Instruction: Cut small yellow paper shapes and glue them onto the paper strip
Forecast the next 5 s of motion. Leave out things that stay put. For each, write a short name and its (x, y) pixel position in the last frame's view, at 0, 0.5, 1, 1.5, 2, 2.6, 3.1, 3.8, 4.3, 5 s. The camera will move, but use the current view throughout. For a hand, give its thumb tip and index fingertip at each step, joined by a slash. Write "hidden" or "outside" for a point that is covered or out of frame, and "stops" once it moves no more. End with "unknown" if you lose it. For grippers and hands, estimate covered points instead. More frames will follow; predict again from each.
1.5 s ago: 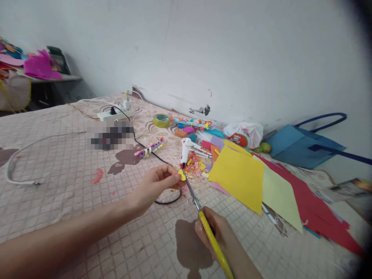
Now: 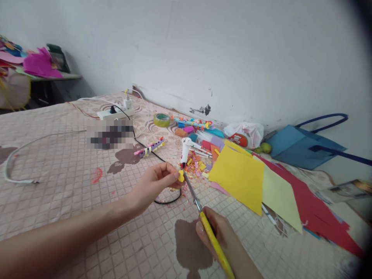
small yellow paper shape: (181, 176) (182, 177) (181, 177) (181, 177) (179, 176) (180, 179) (180, 181) (177, 182) stops
left hand: (181, 173)/(178, 179) (181, 175)/(177, 178) (181, 174)/(178, 179) (181, 173)/(177, 179) (180, 171)/(177, 177) (182, 176)/(178, 180) (183, 178)/(178, 181) (180, 178)/(176, 182) stops
right hand: (193, 221)/(203, 231) (193, 223)/(203, 230) (194, 222)/(203, 231) (195, 223)/(204, 230) (196, 224)/(205, 231) (197, 223)/(207, 232) (197, 225)/(209, 233) (196, 227)/(211, 234) (198, 228)/(208, 236) (197, 228)/(211, 236)

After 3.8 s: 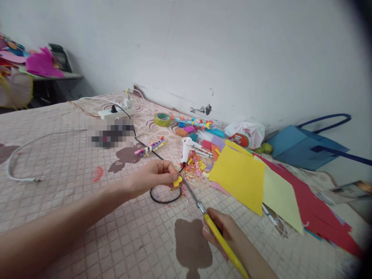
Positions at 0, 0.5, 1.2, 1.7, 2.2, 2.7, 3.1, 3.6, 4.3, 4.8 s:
scissors with yellow and red handles: (204, 212) (204, 213) (204, 212) (207, 197) (211, 191) (215, 188) (210, 188) (207, 190) (215, 196) (216, 193)
small yellow paper shape: (178, 181) (177, 183) (177, 183) (184, 187) (190, 198) (192, 200) (192, 204) (191, 205) (190, 198) (194, 206)
left hand: (181, 177)/(176, 181) (179, 179)/(175, 184) (180, 180)/(175, 184) (187, 184)/(181, 189) (192, 194)/(187, 200) (193, 199)/(188, 204) (195, 208)/(188, 209) (195, 206)/(188, 209) (193, 197)/(187, 201) (197, 212)/(191, 212)
right hand: (196, 226)/(211, 234) (198, 227)/(208, 235) (197, 228)/(211, 236) (202, 211)/(203, 217) (192, 205)/(199, 205) (198, 198)/(201, 205) (194, 203)/(200, 204) (192, 206)/(199, 206) (193, 206)/(201, 204) (196, 204)/(202, 205)

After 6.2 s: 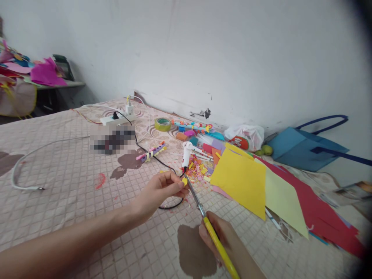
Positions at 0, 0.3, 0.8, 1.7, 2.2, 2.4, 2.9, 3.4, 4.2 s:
scissors with yellow and red handles: (203, 215) (204, 214) (204, 215) (206, 218) (205, 219) (206, 220) (207, 214) (209, 206) (210, 206)
left hand: (186, 183)/(180, 188) (186, 183)/(181, 187) (186, 184)/(180, 188) (182, 186)/(178, 188) (182, 189)/(177, 190) (182, 189)/(177, 190) (182, 185)/(176, 187) (156, 165)/(153, 170) (163, 172)/(162, 173)
right hand: (196, 226)/(203, 236) (196, 225)/(205, 236) (195, 226)/(207, 237) (200, 231)/(208, 239) (198, 234)/(209, 241) (198, 235)/(210, 241) (203, 226)/(209, 235) (207, 217)/(211, 229) (207, 218)/(209, 227)

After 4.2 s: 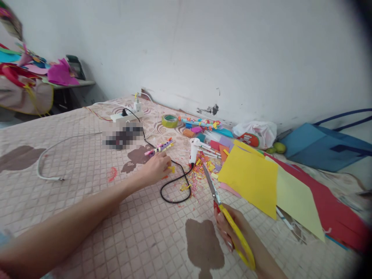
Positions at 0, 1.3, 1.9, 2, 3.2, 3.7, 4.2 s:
scissors with yellow and red handles: (219, 201) (236, 184) stops
small yellow paper shape: hidden (185, 180) (188, 186) (188, 187) (187, 183) (173, 162) (173, 166)
left hand: (171, 168)/(170, 168) (187, 184)/(185, 178) (189, 187)/(187, 183) (189, 185)/(186, 182) (187, 183)/(185, 177) (174, 161)/(171, 157) (172, 166)/(171, 163)
right hand: (215, 213)/(217, 222) (215, 188)/(211, 185) (191, 186)/(192, 190) (192, 186)/(193, 189) unknown

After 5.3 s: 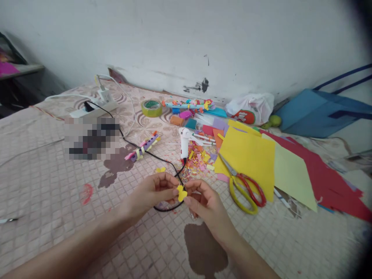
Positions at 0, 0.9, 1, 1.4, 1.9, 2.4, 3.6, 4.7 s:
scissors with yellow and red handles: (234, 174) (234, 174) (234, 174) (234, 174) (232, 174) (246, 162) (200, 206) (198, 207)
small yellow paper shape: (182, 193) (184, 197) (185, 199) (188, 201) (180, 193) (182, 198) (170, 181) (170, 181)
left hand: (181, 193)/(178, 188) (186, 204)/(182, 199) (186, 205)/(184, 200) (189, 207)/(183, 206) (181, 192)/(176, 194) (183, 197)/(178, 201) (172, 182)/(166, 184) (172, 182)/(166, 186)
right hand: (184, 198)/(187, 189) (222, 179)/(220, 183) (215, 185)/(212, 188) (186, 206)/(188, 210) (237, 187)/(247, 186) (235, 192)/(232, 182) (198, 231)/(199, 225) (192, 230)/(203, 232)

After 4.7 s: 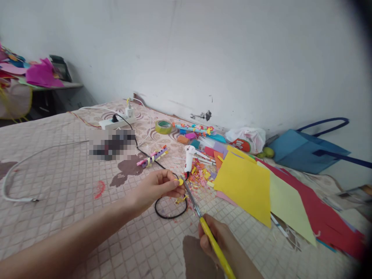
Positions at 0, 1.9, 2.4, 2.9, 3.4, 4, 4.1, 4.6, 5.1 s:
scissors with yellow and red handles: (199, 215) (201, 215) (198, 215) (239, 193) (240, 193) (243, 194) stops
small yellow paper shape: (180, 181) (180, 181) (180, 180) (180, 182) (176, 178) (183, 191) (182, 191) (183, 196) (180, 196)
left hand: (182, 182)/(175, 186) (181, 182)/(176, 185) (181, 181)/(177, 186) (180, 180)/(177, 185) (177, 179)/(174, 185) (183, 192)/(182, 197) (183, 192)/(183, 197) (184, 192)/(182, 197) (185, 189)/(179, 194)
right hand: (194, 233)/(203, 241) (199, 233)/(203, 243) (197, 232)/(199, 241) (238, 199)/(246, 201) (245, 200)/(251, 202) (185, 189)/(184, 198) (184, 191)/(183, 197) (185, 198)/(184, 197) (185, 196)/(185, 201)

